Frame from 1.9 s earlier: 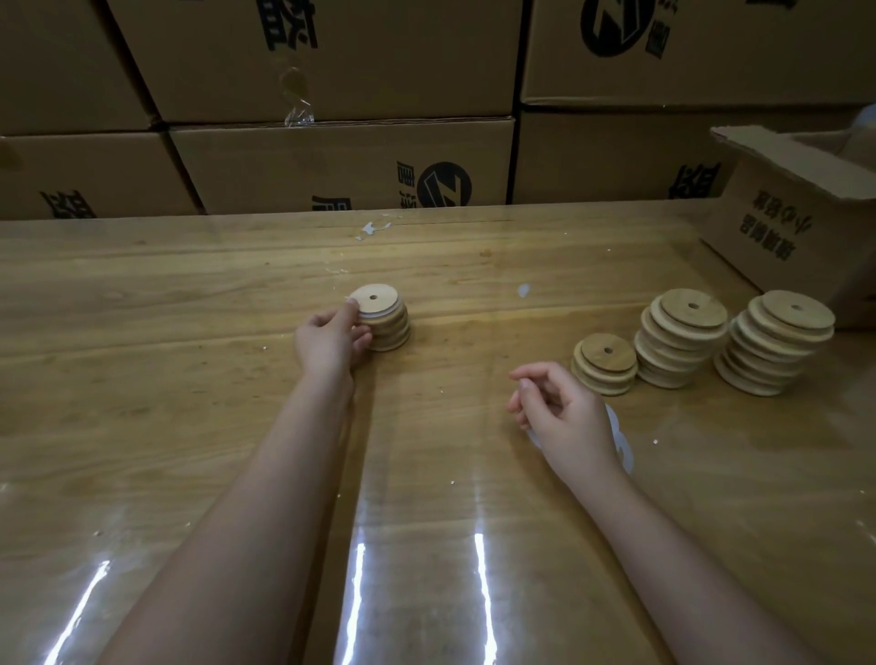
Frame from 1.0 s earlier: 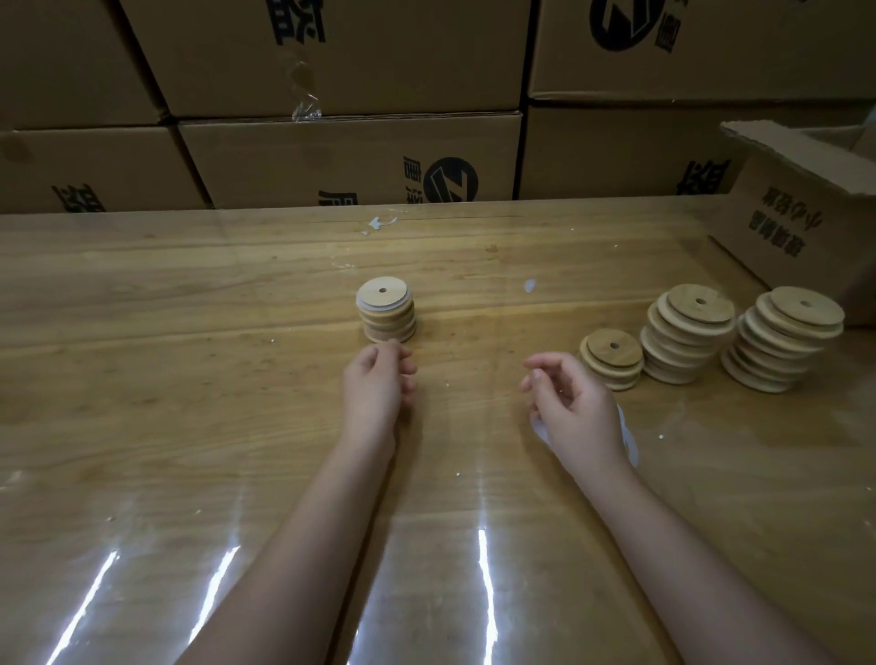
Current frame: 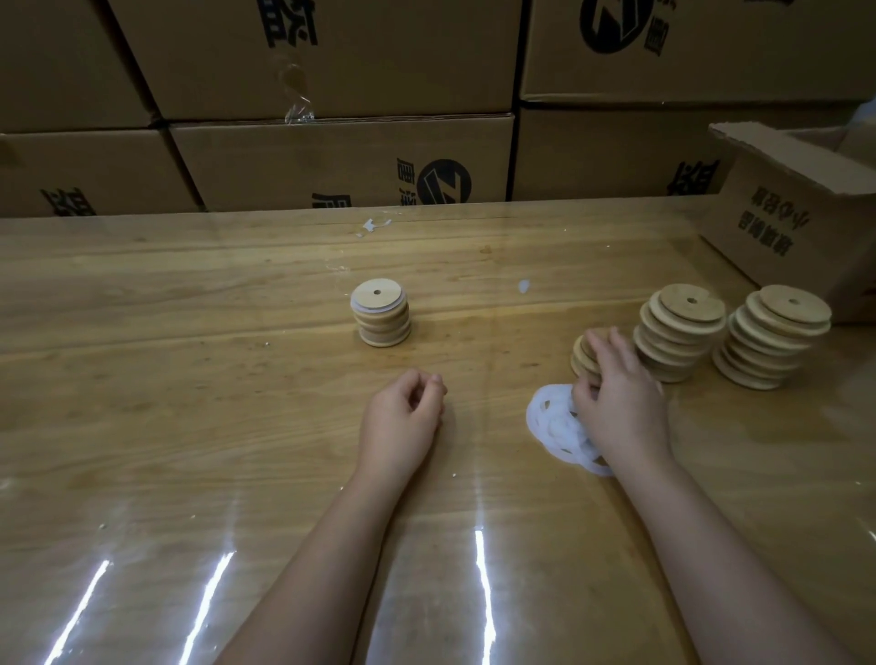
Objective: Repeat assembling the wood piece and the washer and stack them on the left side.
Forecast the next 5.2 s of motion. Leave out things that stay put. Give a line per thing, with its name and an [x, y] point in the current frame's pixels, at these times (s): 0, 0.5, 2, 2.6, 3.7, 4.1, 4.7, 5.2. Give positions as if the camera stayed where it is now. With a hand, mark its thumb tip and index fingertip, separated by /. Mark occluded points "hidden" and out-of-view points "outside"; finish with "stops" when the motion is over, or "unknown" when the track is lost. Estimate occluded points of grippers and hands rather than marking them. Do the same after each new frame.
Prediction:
round wooden lid with hole: [586, 350] [582, 353] [464, 378] [465, 374] [465, 376] [480, 395] [487, 399] [492, 403]
translucent white ring washer: hidden hidden hidden [561, 369] [485, 409] [497, 403] stops
left hand: [438, 377]/[438, 396] [437, 376]/[444, 393] [465, 376]/[452, 355] [469, 380]/[463, 362] [456, 374]/[464, 366] [490, 399]/[495, 384] [486, 405]/[498, 375] [480, 393]/[480, 383]
right hand: [586, 379]/[590, 333] [584, 364]/[592, 330] [557, 425]/[552, 400] [577, 358]/[576, 355] [501, 387]/[498, 392] [504, 383]/[514, 390] [510, 379]/[511, 382] [518, 381]/[516, 383]

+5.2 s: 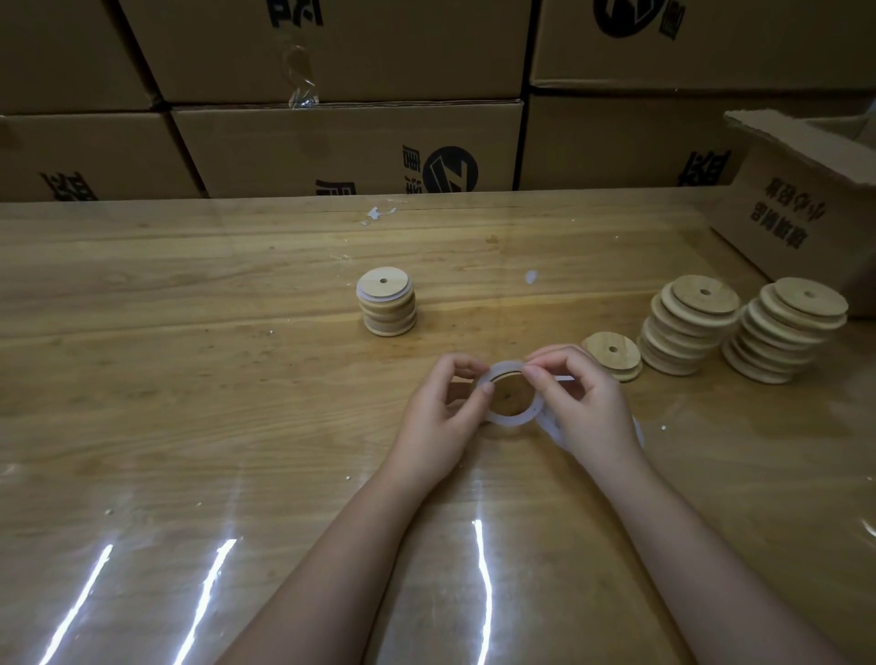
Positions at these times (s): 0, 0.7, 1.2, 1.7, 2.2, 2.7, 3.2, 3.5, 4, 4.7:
left hand: [488, 384]/[489, 373] [485, 381]/[482, 384] [475, 380]/[479, 383] [475, 380]/[478, 387] [471, 379]/[475, 385] [473, 383]/[475, 387] [477, 384]/[477, 387] [477, 384]/[477, 387] [476, 388]/[477, 392] [474, 386]/[473, 386]

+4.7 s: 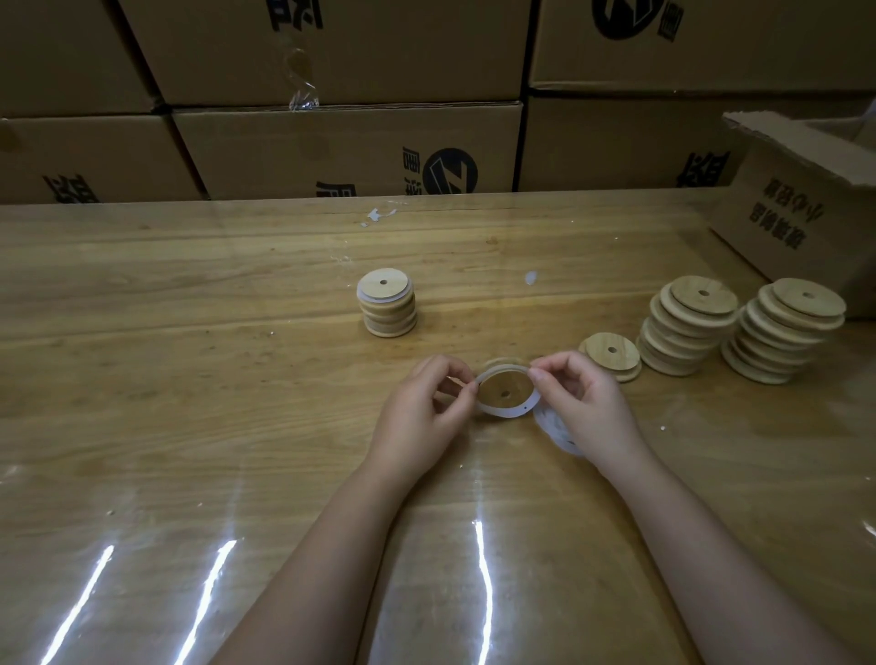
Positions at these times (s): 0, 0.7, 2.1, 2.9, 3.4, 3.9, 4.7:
round wooden lid with hole: [504, 388] [494, 386] [484, 384] stops
translucent white ring washer: [505, 391] [496, 392] [488, 392] stops
left hand: [474, 386]/[473, 387] [479, 384]/[490, 365] [484, 387]/[482, 359] [498, 395]/[492, 376] [493, 393]/[489, 363] [481, 391]/[481, 359] [494, 392]/[491, 362]
right hand: [530, 372]/[528, 373] [519, 377]/[521, 375] [511, 383]/[510, 385] [509, 387]/[507, 388] [511, 384]/[510, 388] [511, 382]/[510, 386] [503, 393]/[507, 394]

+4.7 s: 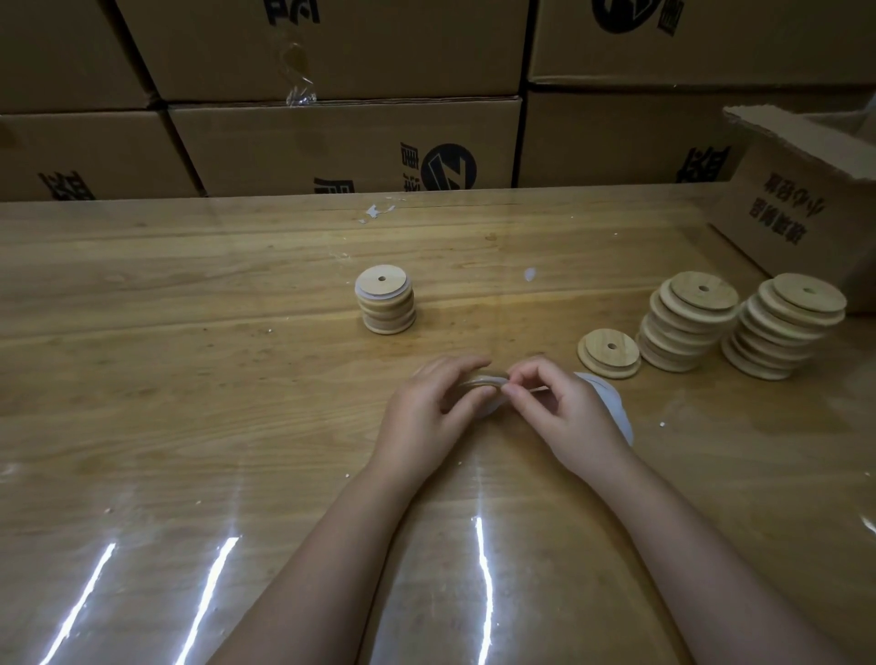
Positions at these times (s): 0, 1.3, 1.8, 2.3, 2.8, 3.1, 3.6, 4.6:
left hand: [493, 389]/[490, 359] [478, 381]/[480, 357] [471, 375]/[471, 352] [492, 395]/[492, 361] [482, 392]/[481, 362] [479, 394]/[477, 373] [488, 388]/[486, 360] [467, 385]/[462, 364]
right hand: [502, 390]/[506, 391] [504, 390]/[503, 397] [495, 403]/[499, 410] [511, 387]/[515, 390] [514, 390]/[516, 391] [511, 396]/[512, 396] [505, 398]/[506, 392] [514, 388]/[513, 390]

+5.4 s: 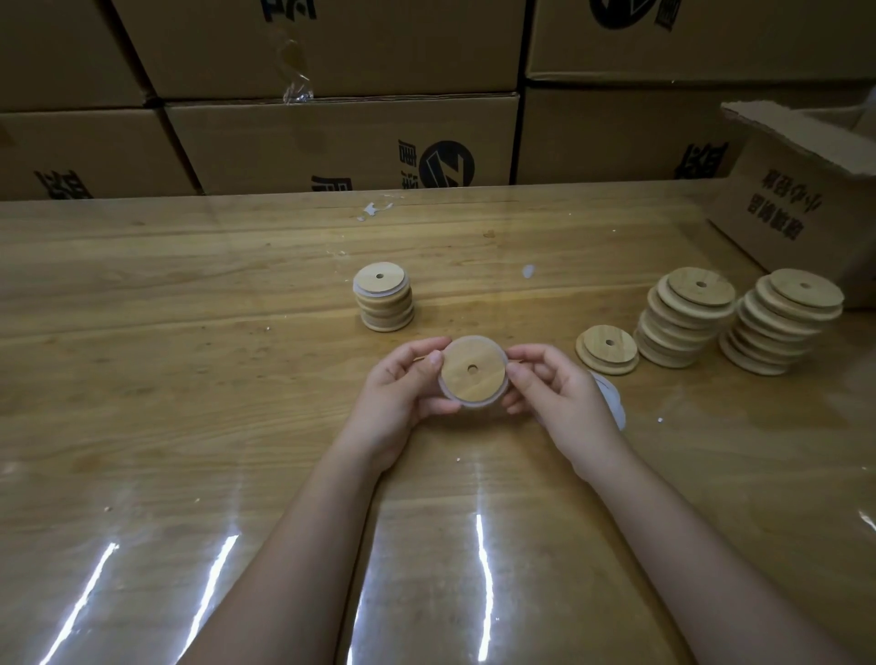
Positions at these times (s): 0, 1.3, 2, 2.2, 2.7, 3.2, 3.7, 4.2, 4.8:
round wooden lid with hole: [474, 370] [477, 363] [371, 265] [374, 270] stops
translucent white ring washer: [474, 374] [477, 367] [372, 271] [375, 274] stops
round wooden lid with hole: [606, 348] [606, 348] [606, 348] [606, 348] [606, 348] [606, 348] [592, 346] [561, 338] [561, 340]
left hand: [441, 356]/[452, 345] [461, 373]/[455, 346] [351, 251]/[345, 254] [353, 263]/[349, 272] [389, 287]/[358, 254] [382, 294]/[378, 281] [468, 377]/[489, 365] [470, 375]/[487, 366] [473, 381]/[491, 373]
right hand: [507, 367]/[503, 355] [499, 370]/[496, 341] [491, 387]/[475, 388] [489, 389]/[476, 388] [499, 391]/[474, 388] [499, 391]/[476, 390] [616, 347]/[590, 341] [575, 363]/[558, 341] [549, 368]/[530, 355]

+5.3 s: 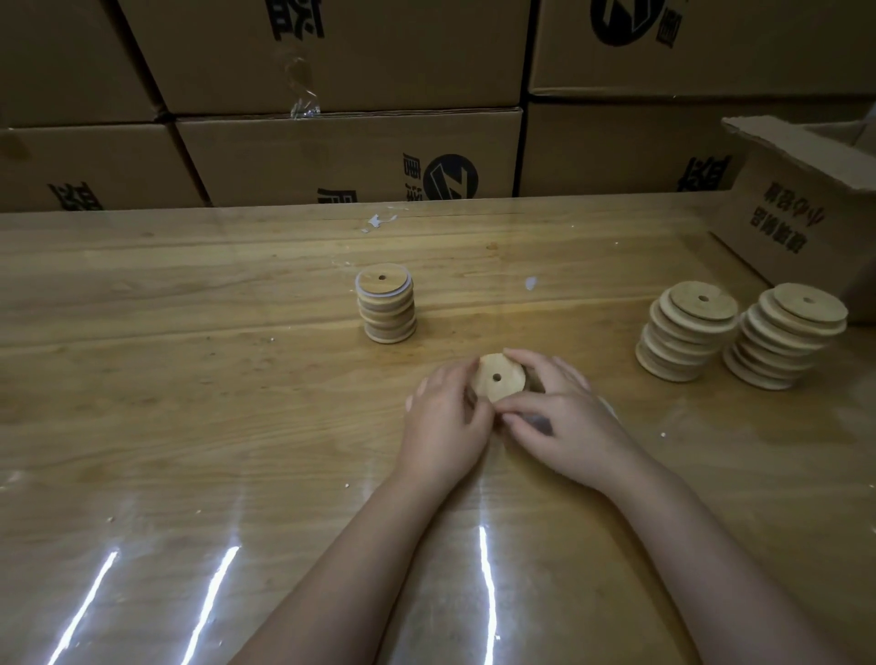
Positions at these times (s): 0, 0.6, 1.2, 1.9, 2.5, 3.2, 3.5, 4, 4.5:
round wooden lid with hole: [497, 377] [487, 396] [491, 399] [512, 418] [491, 390] [505, 387] stops
translucent white ring washer: hidden hidden hidden hidden [556, 378] [525, 391] [515, 391] [508, 396] [507, 398]
pile of white ring washers: [542, 422] [576, 432] [582, 386] [576, 397] stops
left hand: [482, 396]/[481, 355] [508, 411]/[479, 348] [509, 414]/[483, 353] [529, 447]/[525, 397] [493, 395]/[495, 354] [489, 395]/[502, 344] [487, 404]/[509, 353] [499, 395]/[494, 383] [486, 383]/[486, 382]
right hand: [502, 417]/[486, 415] [563, 443]/[561, 374] [576, 377]/[594, 334] [561, 377]/[574, 379] [554, 359]/[544, 367] [541, 366]/[527, 363] [529, 374]/[536, 377] [516, 381]/[525, 385] [522, 378]/[524, 379]

